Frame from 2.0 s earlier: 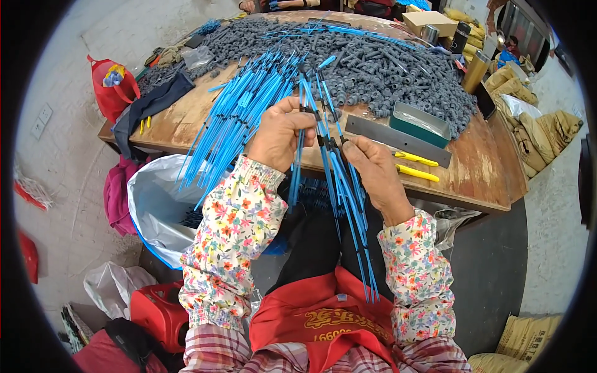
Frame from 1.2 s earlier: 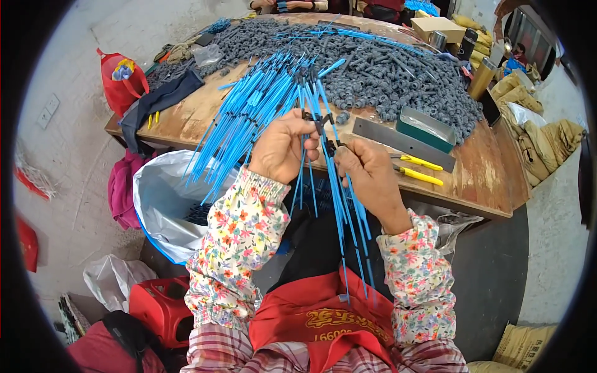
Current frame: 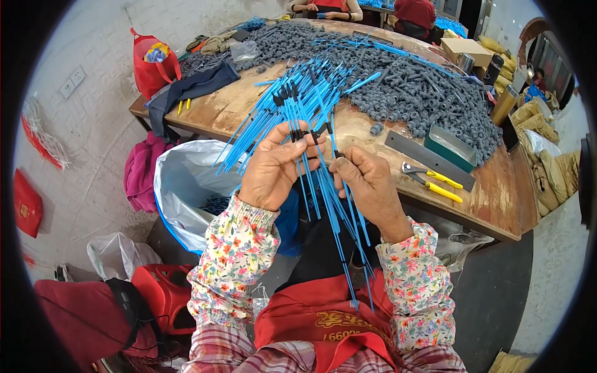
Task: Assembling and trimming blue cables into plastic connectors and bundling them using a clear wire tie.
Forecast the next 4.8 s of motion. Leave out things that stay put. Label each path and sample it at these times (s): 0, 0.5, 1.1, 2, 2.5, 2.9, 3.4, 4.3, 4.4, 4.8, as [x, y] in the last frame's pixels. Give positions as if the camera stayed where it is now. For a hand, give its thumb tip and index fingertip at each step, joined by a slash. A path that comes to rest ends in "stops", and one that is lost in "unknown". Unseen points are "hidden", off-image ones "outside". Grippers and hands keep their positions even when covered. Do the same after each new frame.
bundle of blue ribs with black connectors: [314, 173] [299, 180] [273, 171] [277, 175] [277, 175] [277, 180] [270, 182] [267, 182] [275, 175] [278, 179]
blue rib with black connectors: hidden hidden [321, 131] [426, 110] [309, 170] [301, 189] hidden hidden hidden hidden
blue rib with black connectors: [343, 93] [343, 93] [343, 93] [343, 93] [343, 93] [343, 93] [349, 114] [358, 110] [325, 133] [279, 152]
left hand: [298, 137]/[305, 125] [282, 144]/[286, 141] [245, 155]/[250, 137] [263, 148]/[267, 139] [269, 145]/[266, 139] [267, 145]/[265, 142] [244, 155]/[246, 155] [243, 150]/[248, 143] [255, 144]/[261, 137] [257, 145]/[258, 141]
right hand: [338, 159]/[335, 172] [315, 170]/[322, 179] [333, 102]/[343, 109] [432, 51]/[424, 54] [313, 179]/[322, 186] [306, 187]/[318, 195] [346, 108]/[353, 117] [377, 116]/[372, 140] [346, 146]/[348, 172] [293, 180]/[293, 197]

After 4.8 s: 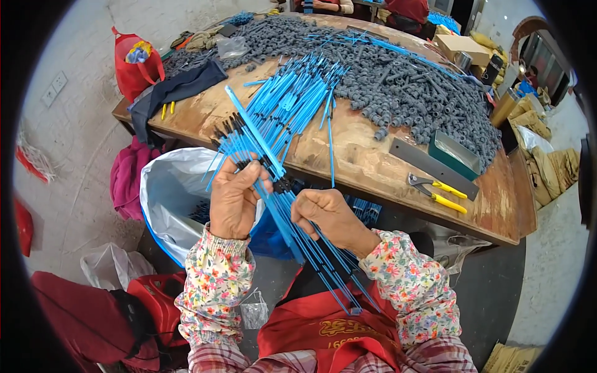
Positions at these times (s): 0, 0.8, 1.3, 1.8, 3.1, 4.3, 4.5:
bundle of blue ribs with black connectors: [278, 200] [224, 225] [239, 205] [236, 211] [241, 211] [253, 212] [260, 215]
blue rib with black connectors: hidden [324, 105] [322, 106] [323, 105] [335, 111] [433, 119] [329, 192]
left hand: [252, 163]/[253, 157] [173, 220]/[176, 196] [214, 190]/[216, 168] [200, 191]/[207, 177] [215, 188]/[219, 176] [228, 177]/[234, 167] [236, 178]/[243, 165]
right hand: [296, 202]/[295, 219] [320, 96]/[329, 102] [329, 86]/[332, 92] [333, 77]/[331, 85] [351, 94]/[355, 101] [423, 49]/[408, 55] [310, 167]/[303, 172]

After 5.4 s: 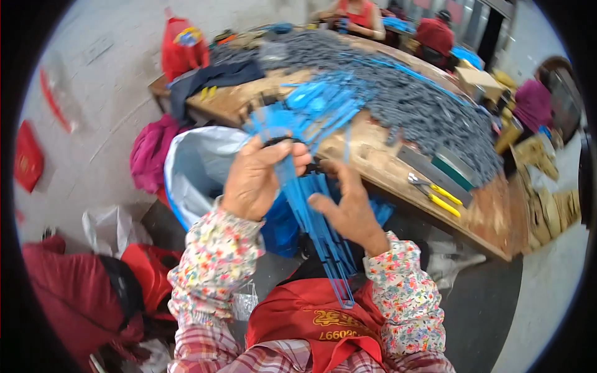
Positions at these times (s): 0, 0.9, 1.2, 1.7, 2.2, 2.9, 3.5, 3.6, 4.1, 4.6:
bundle of blue ribs with black connectors: [300, 186] [407, 188] [378, 237] [410, 226] [430, 200] [398, 213] [403, 198] stops
thin silvery wire tie: hidden hidden hidden hidden hidden hidden hidden [441, 163] [450, 147] [437, 171]
left hand: [284, 141]/[289, 133] [449, 188]/[453, 173] [408, 246]/[413, 236] [412, 224]/[413, 221] [432, 200]/[431, 197] [401, 219]/[406, 218] [410, 194]/[414, 190] [409, 195]/[414, 191] [412, 190]/[418, 187] [412, 189]/[418, 187]
right hand: [316, 189]/[329, 165] [401, 225]/[405, 218] [377, 256]/[383, 251] [443, 204]/[450, 195] [424, 205]/[435, 188] [447, 155]/[450, 156] [445, 164]/[445, 165] [444, 165]/[445, 167] [453, 147]/[451, 148] [443, 174]/[443, 169]

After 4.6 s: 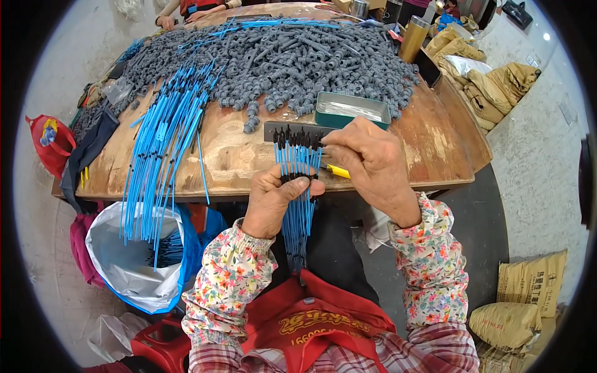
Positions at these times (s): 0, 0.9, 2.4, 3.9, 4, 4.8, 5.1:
thin silvery wire tie: [323, 146] [318, 144] [306, 137] [308, 145] stops
right hand: [335, 146]/[330, 139] [333, 144]/[326, 137] [327, 135]/[312, 127] [326, 136]/[315, 136] [327, 137]/[316, 136] stops

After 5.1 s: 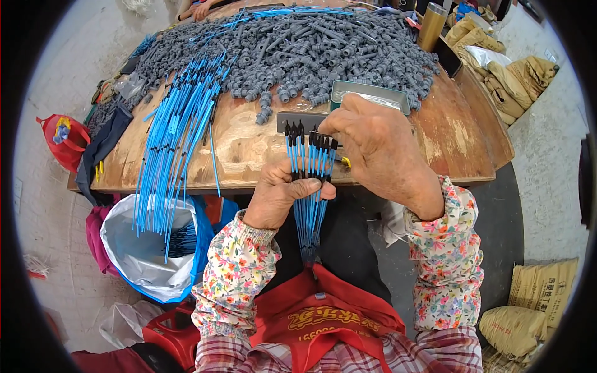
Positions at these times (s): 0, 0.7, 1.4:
thin silvery wire tie: [319, 136] [307, 135] [303, 138]
right hand: [345, 130]/[332, 126] [329, 131]/[316, 124] [329, 133]/[310, 129]

